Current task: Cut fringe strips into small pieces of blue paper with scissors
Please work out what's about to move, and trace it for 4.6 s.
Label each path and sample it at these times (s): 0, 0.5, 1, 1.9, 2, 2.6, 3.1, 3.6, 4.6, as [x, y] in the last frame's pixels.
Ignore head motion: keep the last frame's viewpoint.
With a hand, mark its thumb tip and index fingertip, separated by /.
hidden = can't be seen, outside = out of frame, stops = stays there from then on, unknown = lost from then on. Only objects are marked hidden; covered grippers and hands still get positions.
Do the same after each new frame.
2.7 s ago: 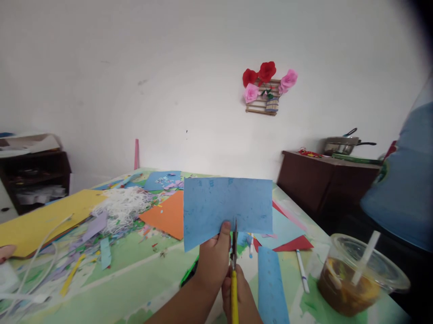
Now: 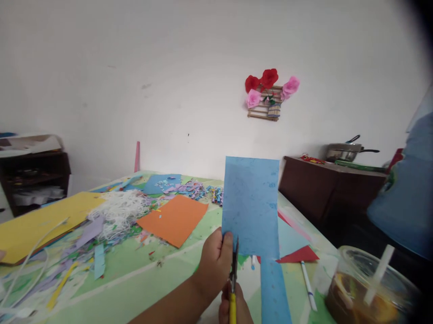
scissors with yellow and red handles: hidden [232, 282] [238, 284] [244, 284] [245, 284] [245, 289] [253, 275] [259, 264] [255, 264]
blue paper sheet: [251, 207] [249, 200] [259, 209] [278, 221] [277, 220] [277, 219] [253, 209] [213, 250] [222, 282]
small blue paper piece: hidden hidden hidden hidden hidden hidden [223, 234] [188, 269] [212, 272]
left hand: [229, 232]/[232, 245] [228, 232]/[230, 247] [234, 241]/[237, 256] [237, 251]/[237, 270] [238, 252]/[238, 271] [240, 254]/[241, 275] [223, 237]/[222, 252] [187, 275]/[178, 283] [219, 276]/[215, 275]

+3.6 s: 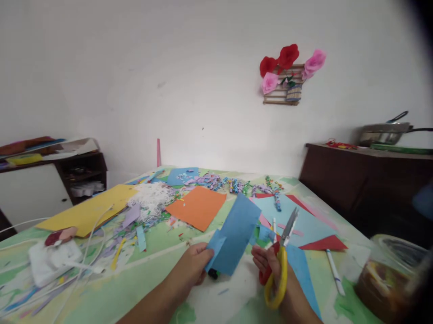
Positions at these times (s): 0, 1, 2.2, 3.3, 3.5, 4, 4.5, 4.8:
scissors with yellow and red handles: [282, 248] [278, 247] [261, 262] [254, 274] [255, 276] [255, 276] [256, 269] [254, 275]
blue paper sheet: [237, 233] [246, 260] stops
small blue paper piece: [215, 248] [237, 251] [228, 249] [229, 257] [228, 256] [224, 267] [226, 251] [228, 259]
left hand: [215, 252]/[208, 259] [244, 255]/[240, 255] [237, 243]/[232, 246] [232, 262]/[236, 273] [233, 262]/[234, 276] [237, 269]/[234, 276] [231, 253]/[231, 268] [228, 265]/[230, 279]
right hand: [267, 247]/[262, 252] [264, 256]/[269, 255] [262, 278]/[261, 250] [258, 297]/[252, 265] [257, 300]/[253, 272] [252, 299]/[254, 272] [259, 294]/[255, 263] [260, 305]/[253, 274]

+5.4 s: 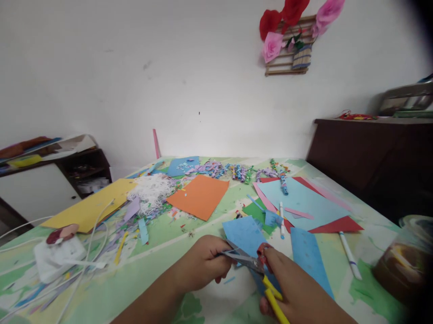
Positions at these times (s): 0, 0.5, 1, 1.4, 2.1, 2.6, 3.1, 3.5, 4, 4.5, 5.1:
small blue paper piece: [231, 255] [227, 258] [226, 247] [229, 253] [228, 257] [225, 261] [221, 249] [226, 255] [225, 258] [223, 259] [232, 251]
left hand: [229, 264]/[227, 282] [238, 271]/[231, 283] [232, 250]/[229, 266] [229, 260]/[227, 279] [226, 267]/[227, 284] [234, 273]/[230, 283] [232, 254]/[226, 268] [231, 265]/[229, 282] [237, 266]/[232, 279] [236, 261]/[237, 271] [237, 254]/[232, 275]
right hand: [261, 303]/[256, 263] [266, 303]/[262, 270] [269, 293]/[261, 259] [268, 300]/[257, 257] [268, 314]/[252, 263] [262, 303]/[257, 273] [270, 295]/[259, 264] [272, 306]/[257, 264] [267, 304]/[258, 271] [267, 292]/[263, 264] [270, 299]/[257, 256]

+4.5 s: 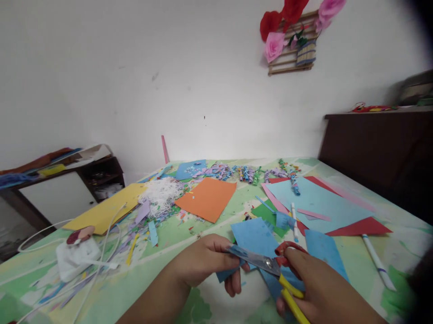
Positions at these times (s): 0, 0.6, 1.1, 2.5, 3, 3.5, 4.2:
scissors with yellow and red handles: [275, 269] [274, 271] [277, 267] [278, 269] [277, 276] [277, 284] [273, 286]
small blue paper piece: [231, 261] [240, 253] [234, 257] [231, 262] [241, 258] [238, 265] [235, 268]
left hand: [245, 263]/[247, 275] [246, 256]/[242, 279] [244, 251]/[240, 268] [245, 259]/[243, 275] [241, 267]/[242, 291] [241, 269]/[235, 299] [236, 278]/[246, 298]
right hand: [282, 300]/[275, 269] [285, 308]/[268, 261] [282, 296]/[274, 259] [286, 301]/[273, 260] unknown

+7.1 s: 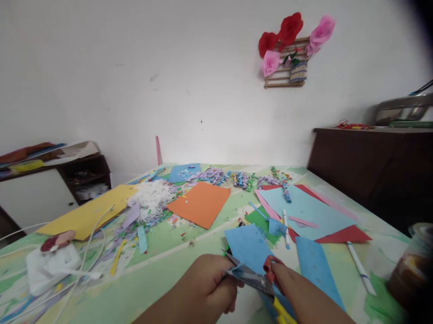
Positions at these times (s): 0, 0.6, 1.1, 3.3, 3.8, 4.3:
scissors with yellow and red handles: [269, 288] [270, 296] [275, 285] hidden hidden [269, 257]
small blue paper piece: [235, 272] [234, 281] [231, 283] [217, 240] [202, 229] [212, 236]
left hand: [234, 280]/[232, 309] [251, 288]/[241, 316] [244, 282]/[244, 302] [222, 247]/[211, 250] [209, 237]/[203, 228] [225, 237]/[221, 249]
right hand: outside/[264, 270] outside/[265, 285] [284, 322]/[269, 278] unknown

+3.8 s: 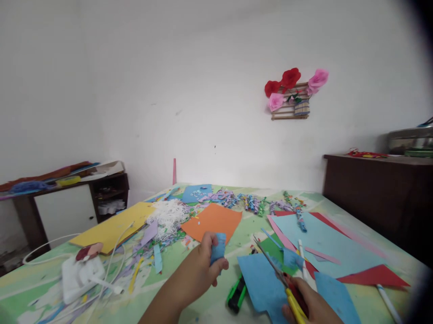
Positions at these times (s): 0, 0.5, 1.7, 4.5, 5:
scissors with yellow and red handles: hidden [284, 289] [284, 316] hidden hidden
small blue paper piece: [218, 250] [228, 257] [252, 284] hidden hidden
left hand: [225, 259]/[219, 249] [239, 259]/[236, 272] [253, 292]/[256, 310] unknown

